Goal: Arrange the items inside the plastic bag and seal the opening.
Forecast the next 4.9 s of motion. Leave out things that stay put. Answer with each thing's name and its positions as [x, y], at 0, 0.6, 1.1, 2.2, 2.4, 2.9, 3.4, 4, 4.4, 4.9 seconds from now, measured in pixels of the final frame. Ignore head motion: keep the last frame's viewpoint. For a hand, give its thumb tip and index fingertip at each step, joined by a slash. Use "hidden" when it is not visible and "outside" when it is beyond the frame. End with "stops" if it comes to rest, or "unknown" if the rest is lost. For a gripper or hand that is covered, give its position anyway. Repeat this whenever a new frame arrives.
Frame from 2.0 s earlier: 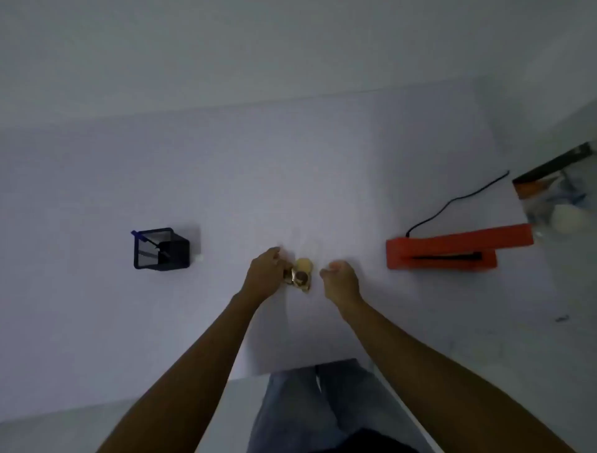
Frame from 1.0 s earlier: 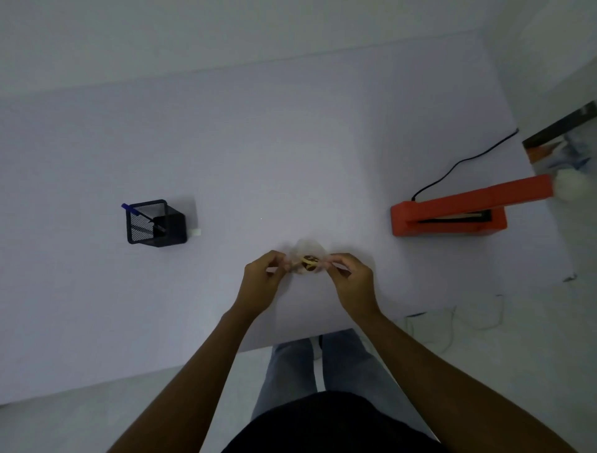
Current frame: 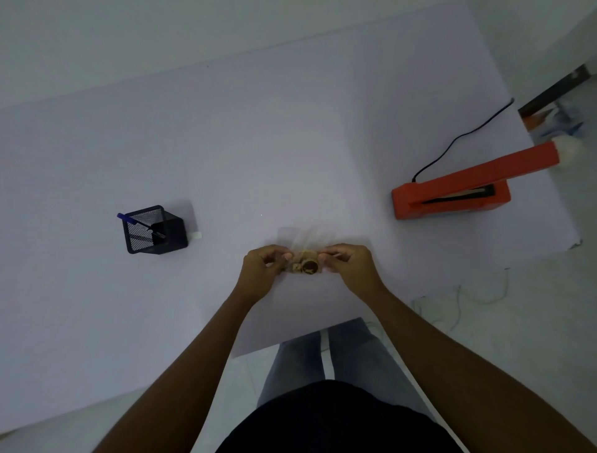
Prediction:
clear plastic bag of small gold items: [306, 262] [306, 265] [307, 259] [311, 250] [311, 251] [310, 252] [313, 247] [312, 248] [312, 249] [315, 245]
left hand: [287, 255]/[291, 255] [288, 253]/[291, 251] [288, 246]/[288, 248] [337, 284]/[320, 246] [338, 288]/[322, 246] [341, 289]/[320, 244] [340, 292]/[323, 248] [340, 292]/[321, 249] [338, 294]/[323, 246] [333, 298]/[324, 249]
right hand: [323, 256]/[321, 252] [327, 256]/[325, 253] [323, 253]/[325, 258] [336, 220]/[322, 229] [333, 217]/[319, 227] [321, 222]/[307, 232] [329, 197]/[313, 202] [320, 191]/[303, 205] [334, 220]/[314, 230] [351, 220]/[343, 221]

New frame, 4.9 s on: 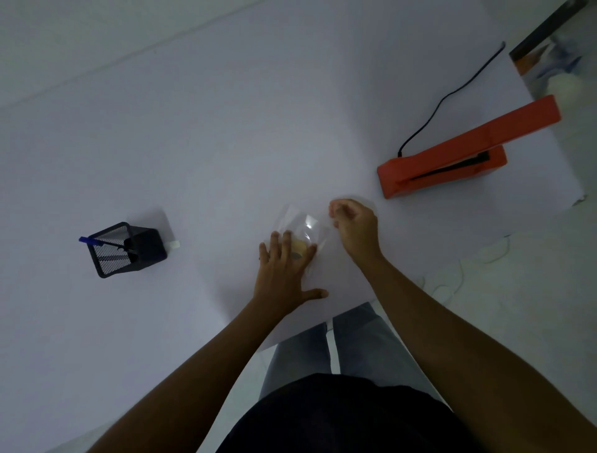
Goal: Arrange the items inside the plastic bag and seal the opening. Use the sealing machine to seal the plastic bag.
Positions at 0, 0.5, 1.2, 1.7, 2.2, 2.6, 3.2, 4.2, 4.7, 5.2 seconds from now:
clear plastic bag of small gold items: [301, 238] [298, 241] [306, 247] [373, 237] [445, 223] [457, 203] [451, 193] stops
left hand: [327, 292]/[312, 241] [329, 290]/[311, 242] [295, 228]/[299, 233] [358, 209]/[371, 219] [429, 203]/[433, 207] [440, 186]/[442, 194] [427, 177]/[424, 182] [428, 176]/[425, 178] [426, 178]/[432, 179] [424, 177]/[425, 178]
right hand: [336, 207]/[329, 208] [315, 236]/[317, 235] [331, 229]/[327, 231] [402, 215]/[398, 219] [462, 206]/[452, 211] [469, 187]/[461, 195] [468, 170]/[461, 180] stops

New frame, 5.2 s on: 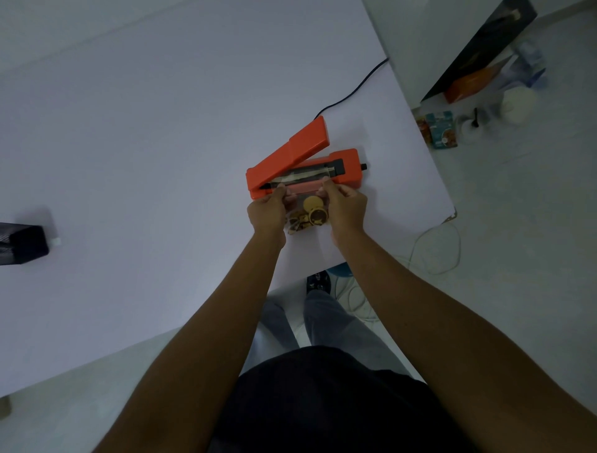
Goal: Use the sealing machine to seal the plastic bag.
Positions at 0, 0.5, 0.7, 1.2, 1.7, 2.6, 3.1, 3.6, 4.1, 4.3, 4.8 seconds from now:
right hand: [324, 181]/[321, 192] [326, 181]/[322, 191] [326, 181]/[322, 189] [325, 180]/[323, 190] [323, 181]/[322, 192] [317, 128]/[329, 124] [352, 147]/[357, 152] [354, 156]/[355, 165] stops

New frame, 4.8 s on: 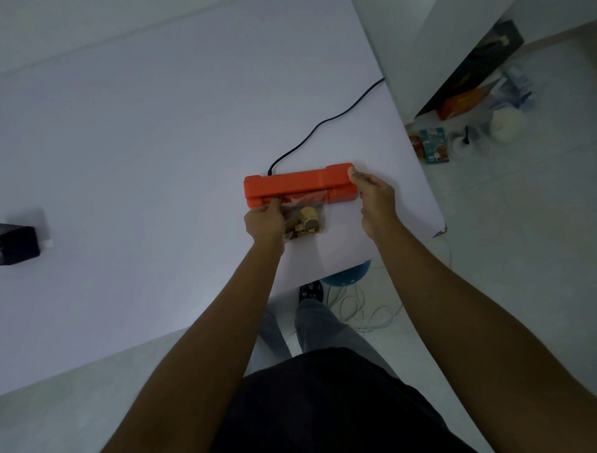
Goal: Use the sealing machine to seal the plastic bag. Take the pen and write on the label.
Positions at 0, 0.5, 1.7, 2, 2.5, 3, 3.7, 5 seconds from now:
clear plastic bag of small gold items: [303, 217] [304, 216] [300, 211] [298, 208] [314, 189] [264, 235] [144, 227] [124, 232]
left hand: [278, 199]/[282, 205] [277, 199]/[281, 205] [275, 198]/[280, 201] [272, 194]/[278, 193] [303, 183]/[310, 182] [235, 214]/[245, 212] [117, 236]/[122, 235] outside
right hand: [349, 171]/[351, 178] [348, 171]/[350, 177] [336, 193]/[333, 177] [339, 194]/[335, 179] [342, 194]/[338, 178] [304, 205]/[290, 215] [160, 227]/[153, 227] outside

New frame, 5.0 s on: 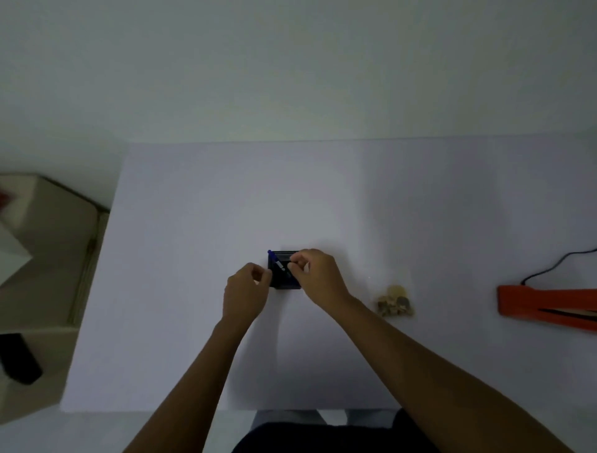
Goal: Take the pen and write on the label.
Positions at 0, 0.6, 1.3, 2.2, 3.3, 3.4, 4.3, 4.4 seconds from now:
blue pen: [279, 262] [282, 246] [322, 267] [362, 274] [344, 285] [344, 282] [320, 280] [319, 279]
black mesh pen holder: [284, 270] [277, 266] [247, 244] [250, 252] stops
small blue pen cap: hidden hidden [300, 275] hidden [255, 295] stops
left hand: [267, 271]/[267, 275] [259, 268]/[255, 282] [257, 255]/[257, 253] [254, 285]/[258, 294] [301, 281]/[302, 273] [300, 282]/[299, 281] [300, 287]/[297, 290] [300, 284]/[295, 288]
right hand: [293, 265]/[293, 262] [282, 247]/[285, 248] [316, 248]/[303, 268] [352, 263]/[348, 278] [337, 266]/[321, 275] [337, 264]/[321, 273] [305, 269]/[304, 281] [307, 269]/[306, 285]

